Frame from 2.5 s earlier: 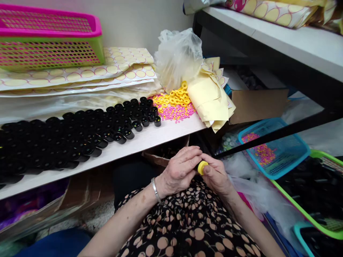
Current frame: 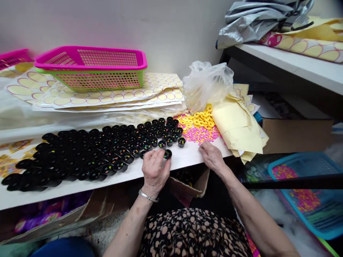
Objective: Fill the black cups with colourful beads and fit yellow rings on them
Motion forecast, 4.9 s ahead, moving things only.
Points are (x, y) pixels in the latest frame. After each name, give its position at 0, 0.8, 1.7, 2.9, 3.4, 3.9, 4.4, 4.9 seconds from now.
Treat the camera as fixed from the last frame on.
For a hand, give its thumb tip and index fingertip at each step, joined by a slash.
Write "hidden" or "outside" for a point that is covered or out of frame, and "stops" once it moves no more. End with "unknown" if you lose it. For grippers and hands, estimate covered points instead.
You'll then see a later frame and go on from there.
black bead cup: (168, 154) (187, 155) (185, 155) (186, 155) (187, 156) (183, 156) (186, 156) (188, 156)
yellow ring with tab: hidden hidden hidden (204, 137) (199, 153) (184, 152) (186, 153) (188, 153)
left hand: (169, 159)/(169, 151) (189, 159)/(188, 151) (186, 159)/(189, 154) (188, 159)/(187, 151) (190, 160)/(188, 152) (187, 159)/(187, 155) (188, 148)/(187, 153) (187, 148)/(186, 154)
right hand: (202, 149)/(200, 151) (196, 150)/(193, 152) (187, 155)/(185, 159) (205, 133)/(209, 137) (199, 155)/(202, 154) (187, 156)/(184, 155) (184, 155)/(185, 151) (187, 147)/(186, 151)

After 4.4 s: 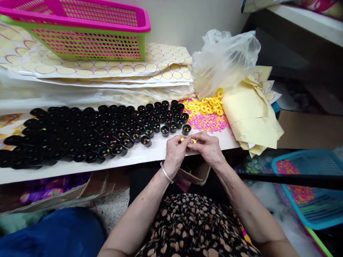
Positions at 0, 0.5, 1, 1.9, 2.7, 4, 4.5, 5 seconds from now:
black bead cup: (190, 144) (192, 144) (192, 146) (193, 156) (204, 180) hidden (196, 164) hidden
yellow ring with tab: (191, 141) (192, 142) (192, 143) (195, 154) (206, 180) hidden (197, 162) hidden
left hand: (194, 137)/(192, 141) (192, 136)/(190, 143) (192, 135)/(188, 144) (205, 161)/(199, 155) (212, 193)/(212, 179) unknown
right hand: (189, 143)/(190, 139) (192, 135)/(191, 139) (192, 135)/(191, 142) (202, 148)/(200, 153) (209, 184)/(199, 173) unknown

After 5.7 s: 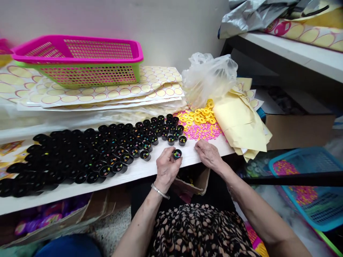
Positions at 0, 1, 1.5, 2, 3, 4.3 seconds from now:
yellow ring with tab: hidden hidden hidden hidden (193, 146) (180, 154)
left hand: (179, 157)/(177, 149) (182, 159)/(182, 155) (180, 159)/(182, 154) (183, 158)/(181, 154) (184, 160)/(180, 153) (178, 149)/(180, 150)
right hand: (198, 147)/(196, 150) (180, 153)/(179, 157) (179, 153)/(178, 159) (201, 121)/(201, 124) (196, 149)/(191, 146) (177, 157)/(177, 153)

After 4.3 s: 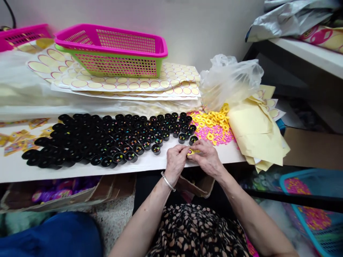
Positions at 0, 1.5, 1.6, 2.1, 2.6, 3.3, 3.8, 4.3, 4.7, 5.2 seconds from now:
black bead cup: (189, 153) (186, 155) (186, 156) (187, 168) (192, 180) (196, 182) (197, 182) hidden hidden hidden
yellow ring with tab: (191, 152) (188, 152) (187, 154) (190, 167) (195, 180) (198, 181) (197, 180) hidden hidden hidden
black bead cup: (156, 148) (156, 148) (156, 148) (156, 148) (156, 148) (156, 148) (156, 148) (158, 148) (180, 153) (181, 152)
left hand: (191, 148)/(192, 149) (195, 161)/(192, 153) (195, 160)/(190, 154) (192, 171)/(195, 165) (200, 188)/(201, 179) (203, 184)/(203, 183) (172, 168)/(177, 164) (163, 149)/(156, 145) (183, 155)/(180, 151) (186, 156)/(183, 150)
right hand: (188, 155)/(188, 151) (189, 150)/(186, 154) (193, 151)/(186, 155) (205, 174)/(192, 161) (216, 197)/(193, 171) (195, 191)/(188, 172) (191, 185)/(189, 174) (198, 180)/(198, 180) (213, 142)/(211, 144) (201, 150)/(198, 152)

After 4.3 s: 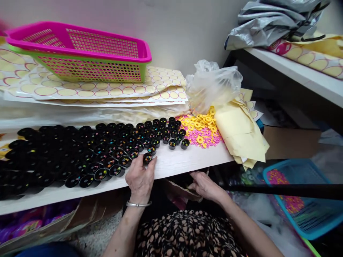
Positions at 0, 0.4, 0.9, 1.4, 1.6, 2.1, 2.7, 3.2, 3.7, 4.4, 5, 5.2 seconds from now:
black bead cup: (147, 158) (171, 162) (172, 160) (173, 161) (173, 162) stops
yellow ring with tab: (200, 140) (200, 140) (200, 140) (200, 140) (200, 140) (200, 140) (200, 140) (200, 140) (199, 140) (176, 161) stops
left hand: (153, 158)/(145, 155) (174, 163)/(172, 158) (177, 164)/(174, 158) (178, 164)/(174, 158) (178, 165)/(175, 159) (178, 165)/(175, 161) (178, 165)/(175, 161) (174, 166)/(175, 161) (177, 165)/(175, 161) (173, 171)/(172, 157) (172, 157)/(176, 161) (173, 157)/(176, 161)
right hand: (192, 187)/(192, 187) (204, 146)/(201, 148) (192, 156)/(190, 158) (190, 160)/(188, 160) (189, 157)/(186, 161) (186, 158)/(187, 162) (186, 158)/(183, 161) (175, 159)/(173, 164) (194, 146)/(195, 143) (176, 166)/(175, 157) (172, 163)/(171, 159) (174, 155)/(172, 159)

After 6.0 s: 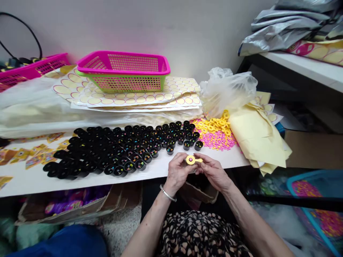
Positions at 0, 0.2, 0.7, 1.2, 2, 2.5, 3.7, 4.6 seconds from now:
black bead cup: (190, 162) (195, 168) (208, 184) (204, 190) hidden hidden hidden hidden
yellow ring with tab: (191, 160) (196, 166) (209, 182) (205, 189) hidden hidden hidden hidden
black bead cup: (170, 149) (170, 149) (170, 149) (170, 149) (174, 151) (183, 153) stops
left hand: (198, 165)/(194, 160) (201, 172)/(198, 165) (206, 184)/(209, 183) (198, 191)/(202, 192) (179, 151)/(174, 148) (187, 155)/(183, 152) (184, 159)/(185, 156) (185, 157)/(183, 154)
right hand: (200, 164)/(195, 155) (207, 171)/(199, 162) (206, 188)/(202, 172) (201, 194)/(198, 185) (212, 144)/(211, 146) (211, 145)/(209, 147) (187, 154)/(184, 157) (211, 128)/(210, 129)

